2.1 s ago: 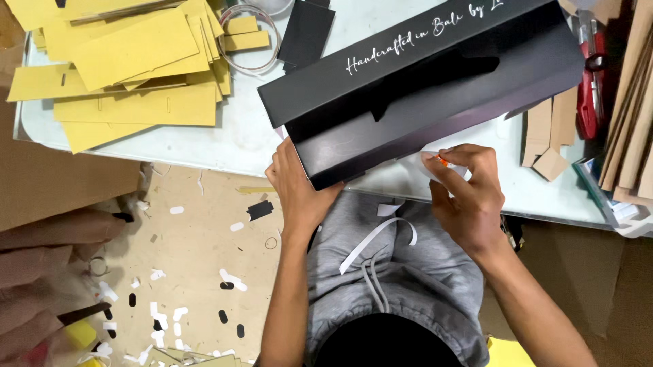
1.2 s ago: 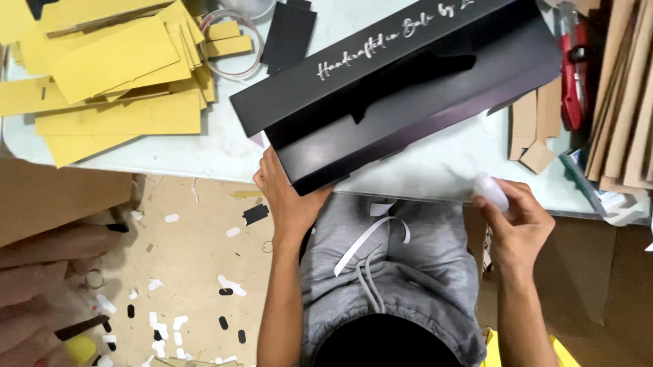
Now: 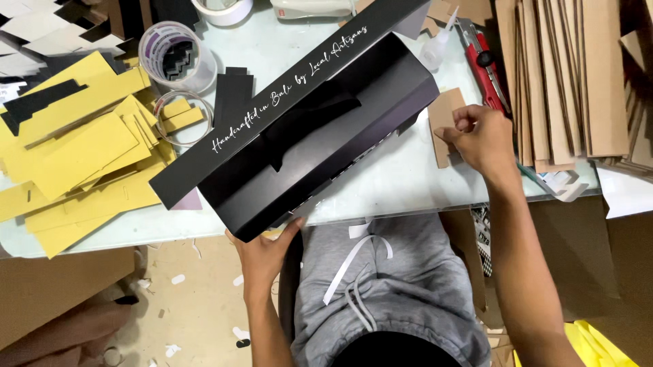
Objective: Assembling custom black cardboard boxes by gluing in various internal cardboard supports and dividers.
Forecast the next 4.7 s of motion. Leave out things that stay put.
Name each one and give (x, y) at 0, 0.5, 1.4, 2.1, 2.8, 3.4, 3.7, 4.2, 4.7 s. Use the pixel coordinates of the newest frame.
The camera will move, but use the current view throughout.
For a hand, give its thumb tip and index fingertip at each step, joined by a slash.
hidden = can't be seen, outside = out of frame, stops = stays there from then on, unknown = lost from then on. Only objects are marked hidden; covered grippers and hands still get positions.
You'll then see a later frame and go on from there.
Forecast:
black cardboard box with white lettering: (306, 124) (304, 127) (304, 127) (304, 127) (307, 124) (311, 125) (309, 126) (313, 127) (323, 126)
brown cardboard strip: (442, 131) (394, 198) (346, 229) (312, 212) (294, 208) (295, 209) (291, 208) hidden hidden
left hand: (301, 226)/(264, 197) (374, 238)/(345, 196) (342, 257)/(310, 206) (260, 239)/(247, 226) (273, 210)/(260, 206) (275, 214)/(257, 208) (276, 213)/(257, 207) (272, 211)/(253, 194) (273, 216)/(261, 199)
right hand: (442, 136)/(451, 127) (407, 204)/(409, 204) (380, 215)/(373, 207) (346, 201)/(349, 180) (323, 191)/(326, 188) (324, 189)/(326, 192) (324, 187)/(319, 192) (331, 203)/(327, 208) (333, 212)/(327, 210)

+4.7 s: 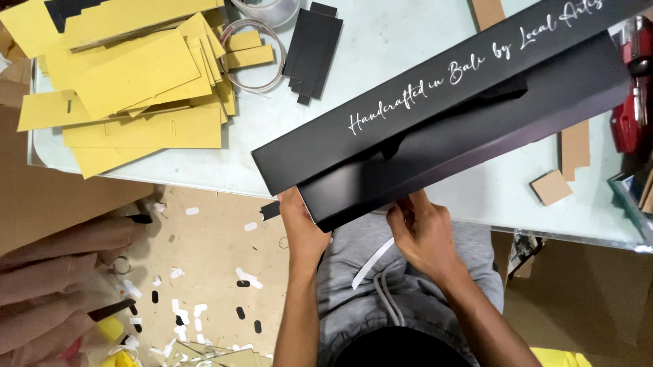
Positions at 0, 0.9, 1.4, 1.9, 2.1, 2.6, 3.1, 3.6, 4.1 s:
black cardboard box with white lettering: (449, 117) (448, 113) (459, 111) (451, 111) (443, 113) (433, 104) (404, 94) (417, 94) (422, 94)
left hand: (332, 195)/(322, 172) (338, 194)/(327, 179) (340, 195)/(331, 179) (341, 195)/(311, 163) (342, 195)/(307, 166) (341, 185)/(308, 172) (329, 182)/(318, 172) (356, 191)/(324, 162) (372, 192)/(322, 157)
right hand: (399, 206)/(394, 202) (399, 204)/(401, 209) (397, 204)/(402, 207) (400, 208)/(404, 216) (388, 203)/(388, 222) (365, 196)/(369, 198) (372, 202)/(372, 199) (496, 178)/(492, 166) (572, 45)/(585, 30)

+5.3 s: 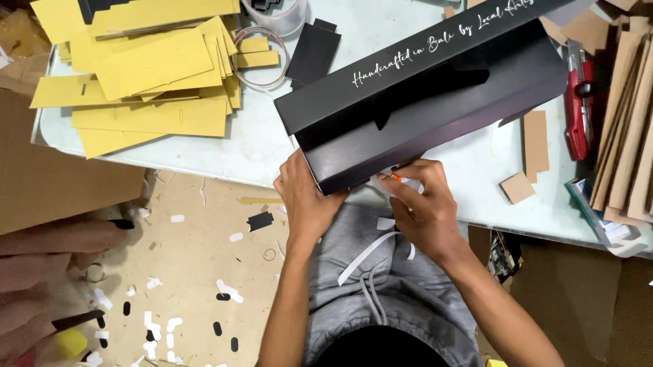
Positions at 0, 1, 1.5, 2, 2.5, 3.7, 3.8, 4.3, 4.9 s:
small white glue bottle: (393, 185) (444, 185) (428, 186) (478, 192) (561, 70) (575, 63) stops
brown cardboard strip: (536, 144) (536, 144) (536, 144) (536, 144) hidden (404, 233) (395, 243) (373, 206) (393, 173)
left hand: (348, 195)/(313, 146) (347, 192)/(311, 146) (348, 194)/(311, 145) (346, 194)/(310, 152) (356, 187)/(324, 157) (360, 221)/(356, 203) (369, 228)/(370, 219) (340, 208)/(332, 197) (308, 189)/(293, 176)
right hand: (402, 187)/(380, 180) (438, 182)/(420, 172) (429, 192)/(430, 175) (463, 199)/(482, 185) (545, 73)/(567, 59) (439, 239)/(431, 238) (421, 243)/(415, 247) (408, 214)/(420, 196) (415, 173)/(423, 165)

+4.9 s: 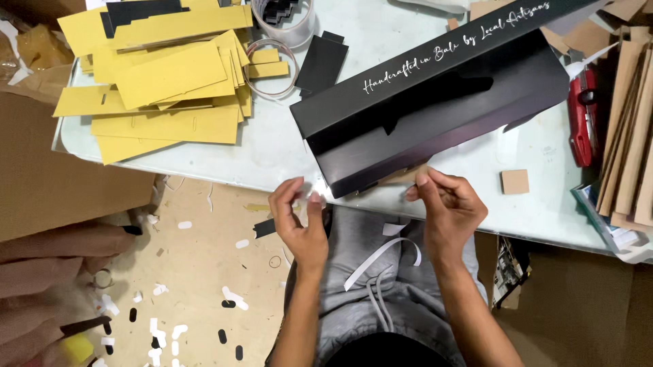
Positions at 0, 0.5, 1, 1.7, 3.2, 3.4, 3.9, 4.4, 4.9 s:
black cardboard box with white lettering: (434, 100) (436, 102) (436, 104) (435, 107) (420, 106) (419, 104) stops
left hand: (315, 192)/(301, 179) (331, 193)/(313, 157) (337, 190)/(314, 158) (339, 189)/(315, 161) (341, 183)/(308, 150) (340, 189)/(310, 152) (336, 179)/(307, 154) (326, 190)/(317, 158) (328, 184)/(309, 149)
right hand: (420, 176)/(428, 168) (402, 172)/(407, 169) (397, 171)/(402, 173) (399, 174)/(397, 172) (384, 183)/(382, 195) (368, 187)/(369, 187) (367, 188)/(361, 187) (360, 194)/(354, 193) (359, 206)/(353, 194)

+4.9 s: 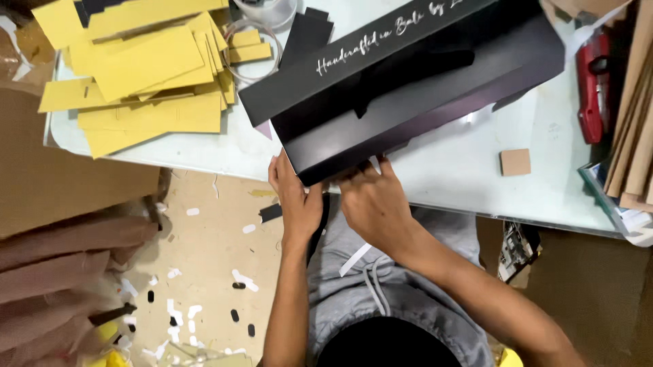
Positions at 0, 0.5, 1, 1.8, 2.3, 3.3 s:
black cardboard box with white lettering: (406, 80) (399, 79) (393, 65) (435, 66) (455, 74) (443, 89)
left hand: (317, 172)/(296, 136) (314, 173)/(303, 143) (327, 165)/(307, 122) (337, 172)/(317, 116) (340, 176)/(316, 120) (287, 131)/(272, 89)
right hand: (350, 193)/(345, 182) (337, 186)/(357, 178) (429, 192)/(427, 177) (503, 183)/(495, 161) (577, 170)/(583, 141) (545, 168)/(567, 147)

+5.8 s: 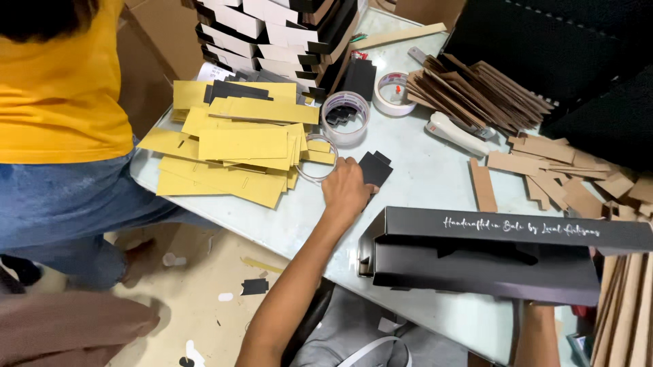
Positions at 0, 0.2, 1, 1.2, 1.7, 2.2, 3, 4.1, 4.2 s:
black tabbed card with white back: (371, 171) (370, 179) (344, 268) (379, 288) (420, 279) (440, 291) stops
left hand: (372, 189)/(351, 168) (365, 187)/(348, 175) (338, 286)/(328, 293) (371, 302)/(363, 300) (409, 290)/(410, 285) (424, 297)/(433, 291) (428, 315)/(432, 313) (430, 297)/(414, 266) (426, 296)/(412, 265)

